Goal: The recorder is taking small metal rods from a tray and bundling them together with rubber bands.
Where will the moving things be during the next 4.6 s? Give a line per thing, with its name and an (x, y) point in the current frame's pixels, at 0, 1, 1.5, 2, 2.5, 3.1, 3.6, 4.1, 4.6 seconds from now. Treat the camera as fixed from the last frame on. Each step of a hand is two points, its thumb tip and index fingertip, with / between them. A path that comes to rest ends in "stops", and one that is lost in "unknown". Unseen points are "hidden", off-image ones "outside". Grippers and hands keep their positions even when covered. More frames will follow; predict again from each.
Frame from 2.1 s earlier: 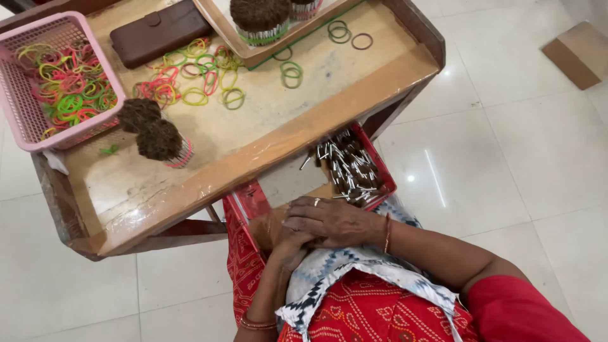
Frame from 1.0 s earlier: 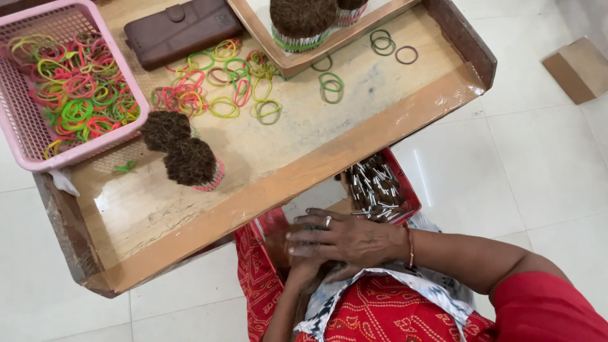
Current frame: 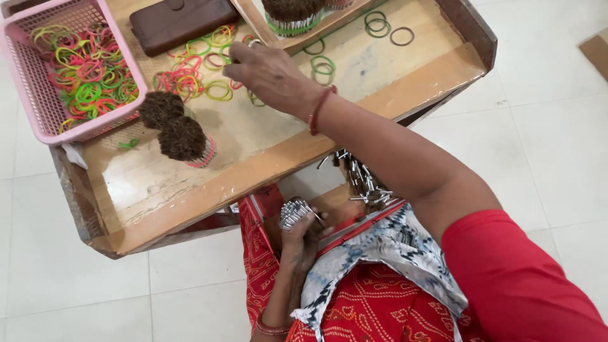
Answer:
bundle of metal-stemmed brush heads: (296, 214) (273, 216) (269, 216) (276, 217) (279, 217) (277, 219) (294, 215) (306, 223) (299, 220)
pink rubber band: hidden hidden hidden hidden (307, 210) (308, 209) (315, 229) hidden hidden
left hand: (310, 216)/(311, 209) (284, 213)/(285, 208) (275, 211)/(274, 204) (296, 214)/(284, 204) (293, 215)/(285, 202) (294, 219)/(281, 199) (308, 210)/(291, 200) (318, 221)/(284, 193) (325, 219)/(297, 189)
right hand: (237, 73)/(236, 73) (220, 82)/(224, 73) (301, 218)/(298, 208) (304, 223)/(301, 212) (312, 206)/(304, 197) (326, 197)/(322, 197) (313, 240)/(309, 195) (312, 249)/(304, 208) (304, 271)/(286, 213)

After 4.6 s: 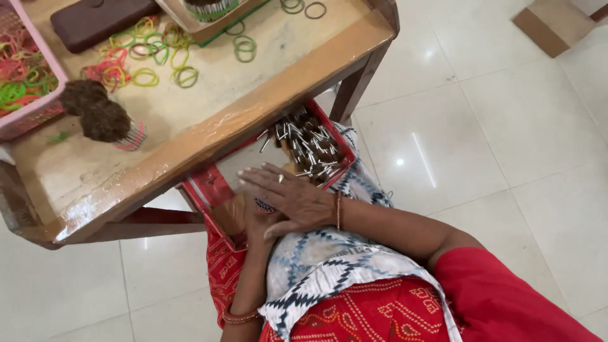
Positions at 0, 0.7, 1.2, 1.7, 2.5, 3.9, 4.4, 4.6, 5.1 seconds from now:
bundle of metal-stemmed brush heads: (264, 203) (260, 187) (279, 186) (246, 122) hidden hidden (311, 21) stops
pink rubber band: hidden (262, 189) (269, 192) (249, 139) hidden hidden (305, 58) stops
purple rubber band: (314, 10) (314, 10) (314, 10) (314, 10) (314, 10) (314, 10) (314, 10) (320, 8) (216, 86)
dark green rubber bands: (292, 5) (292, 5) (292, 5) (292, 5) (292, 5) (292, 5) (292, 5) (292, 5) (265, 19)
left hand: (290, 200)/(260, 173) (283, 191)/(244, 172) (281, 202)/(243, 166) (255, 188)/(236, 172) (268, 178)/(261, 162) (306, 192)/(311, 187) (312, 197)/(316, 192) (310, 192)/(316, 189) (316, 191)/(320, 186)
right hand: (265, 244)/(241, 188) (268, 166)/(254, 179) (264, 175)/(263, 179) (239, 121)/(244, 117) (230, 85)/(232, 76) (244, 54)/(250, 50) outside (330, 13)/outside (258, 54)/(253, 57)

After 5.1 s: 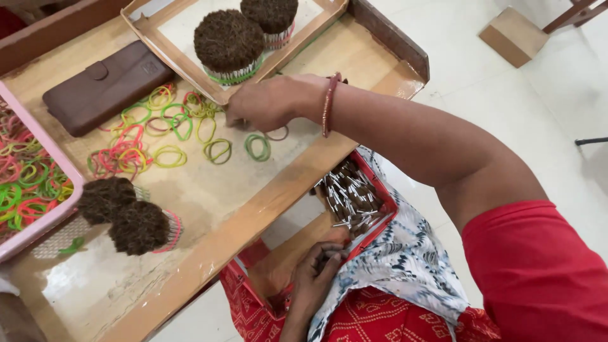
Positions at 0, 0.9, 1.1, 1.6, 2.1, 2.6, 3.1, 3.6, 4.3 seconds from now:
bunch of metal-stemmed brush heads: hidden hidden hidden hidden hidden hidden (267, 250) (269, 256) (270, 266)
dark green rubber bands: (281, 86) (216, 146) (197, 164) stops
left hand: (338, 256)/(340, 248) (342, 258)/(344, 248) (337, 258)/(339, 250) (333, 268)/(335, 257) (352, 275)/(350, 257) (331, 269)/(334, 259) (279, 249)/(282, 240) (281, 255)/(276, 238) (262, 260)/(269, 249)
right hand: (257, 119)/(250, 120) (233, 137)/(241, 132) (254, 128)/(256, 112) (333, 202)/(326, 193) (333, 227)/(356, 215) (345, 207)/(342, 194) (294, 257)/(285, 240) (279, 298)/(259, 274) (313, 271)/(302, 268)

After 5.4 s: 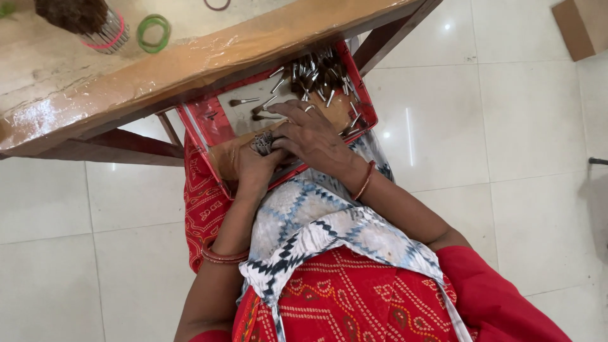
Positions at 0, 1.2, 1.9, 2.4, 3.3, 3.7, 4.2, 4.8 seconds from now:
bunch of metal-stemmed brush heads: (263, 144) (244, 140) (274, 143) (274, 147) (244, 141) (254, 143) (259, 144) (241, 144)
left hand: (284, 149)/(283, 137) (249, 126)/(256, 123) (282, 137)/(288, 133) (291, 147)/(293, 138) (244, 127)/(255, 124) (263, 133)/(268, 126) (273, 138)/(278, 135) (282, 163)/(284, 152)
right hand: (280, 145)/(277, 134) (283, 154)/(269, 142) (293, 136)/(290, 132) (284, 139)/(267, 114) (283, 149)/(279, 138) (292, 131)/(291, 121) (291, 119)/(289, 114) (262, 184)/(245, 145)

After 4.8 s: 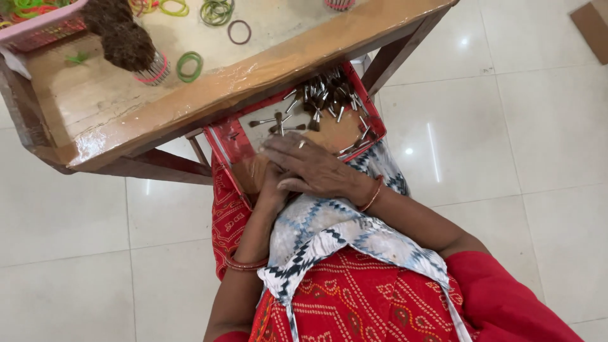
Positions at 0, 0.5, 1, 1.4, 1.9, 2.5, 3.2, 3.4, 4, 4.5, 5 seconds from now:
bunch of metal-stemmed brush heads: (258, 151) (245, 151) (245, 152) (244, 146) (261, 148) (255, 152) (253, 150) (260, 149) (264, 145) (259, 153) (270, 154)
left hand: (298, 169)/(299, 158) (234, 139)/(241, 136) (244, 138)/(249, 134) (233, 135)/(239, 129) (266, 138)/(268, 134) (253, 141)/(261, 140) (260, 140)/(262, 136) (266, 139)/(269, 137) (267, 139)/(266, 133) (260, 143)/(266, 141) (281, 145)/(281, 144)
right hand: (278, 187)/(262, 150) (301, 114)/(286, 109) (276, 126)/(284, 120) (274, 157)/(276, 149) (280, 152)/(280, 143) (280, 132)/(275, 125) (294, 127)/(294, 124) (280, 150)/(280, 144) (290, 162)/(282, 145) (310, 158)/(316, 155) (294, 161)/(294, 146)

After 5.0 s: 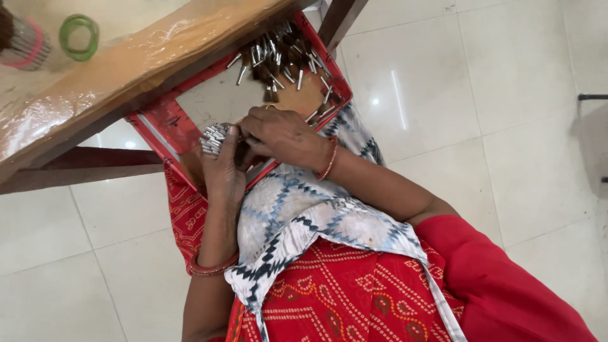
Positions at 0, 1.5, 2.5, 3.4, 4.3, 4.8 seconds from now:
bunch of metal-stemmed brush heads: (221, 142) (187, 146) (261, 133) (226, 126) (237, 124) hidden
left hand: (232, 129)/(232, 128) (186, 132)/(194, 128) (272, 125)/(275, 126) (240, 118)/(242, 111) (254, 127)/(258, 119) (281, 145)/(276, 124)
right hand: (249, 147)/(246, 129) (252, 162)/(240, 146) (294, 92)/(298, 83) (266, 107)/(267, 100) (268, 147)/(257, 134) (270, 167)/(235, 128)

